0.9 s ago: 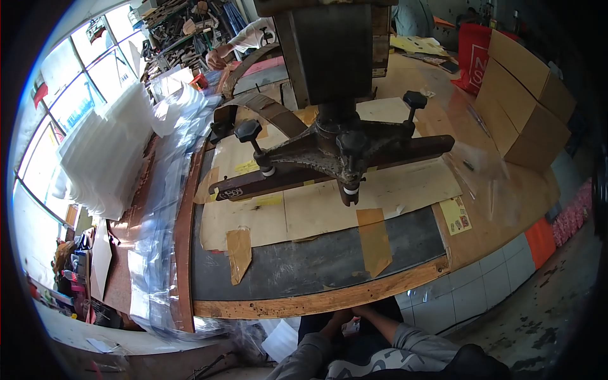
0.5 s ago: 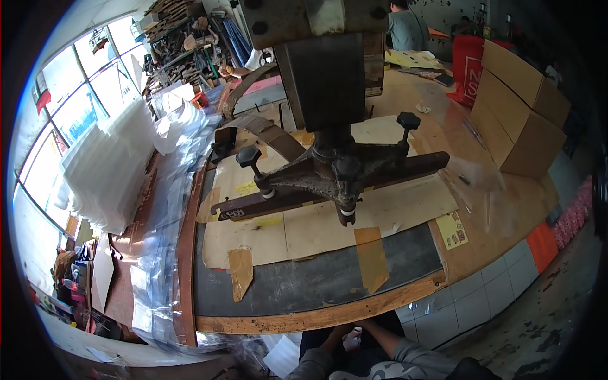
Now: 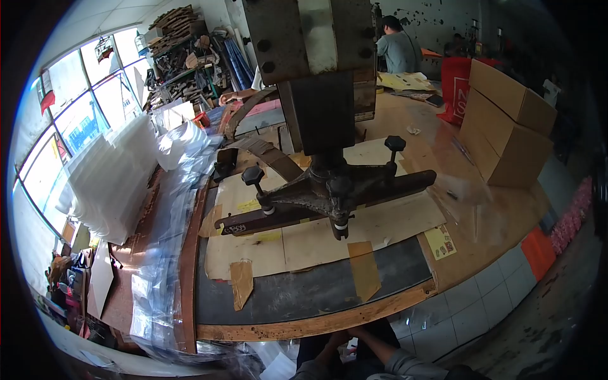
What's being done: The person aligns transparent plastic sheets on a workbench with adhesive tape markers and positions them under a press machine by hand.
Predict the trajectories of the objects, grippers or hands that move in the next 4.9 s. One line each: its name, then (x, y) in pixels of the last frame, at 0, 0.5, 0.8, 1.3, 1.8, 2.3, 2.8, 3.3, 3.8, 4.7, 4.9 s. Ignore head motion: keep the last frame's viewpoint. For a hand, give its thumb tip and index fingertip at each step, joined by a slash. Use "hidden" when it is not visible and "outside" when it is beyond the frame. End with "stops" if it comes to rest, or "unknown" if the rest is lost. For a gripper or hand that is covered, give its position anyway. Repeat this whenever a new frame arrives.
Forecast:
left hand: (351, 343)/(350, 335) (352, 338)/(351, 330) (351, 340)/(349, 332) (351, 343)/(349, 336) (351, 349)/(349, 343) (348, 338)/(350, 316) (352, 305)/(344, 272) (341, 299)/(338, 270) (338, 299)/(332, 272) (330, 291)/(323, 271) (324, 289)/(318, 272)
right hand: (342, 324)/(339, 318) (343, 324)/(340, 311) (340, 328)/(338, 322) (340, 334)/(337, 330) (337, 333)/(335, 329) (363, 328)/(358, 308) (352, 285)/(357, 265) (346, 287)/(346, 266) (344, 287)/(342, 268) (340, 293)/(340, 275) (336, 290)/(334, 273)

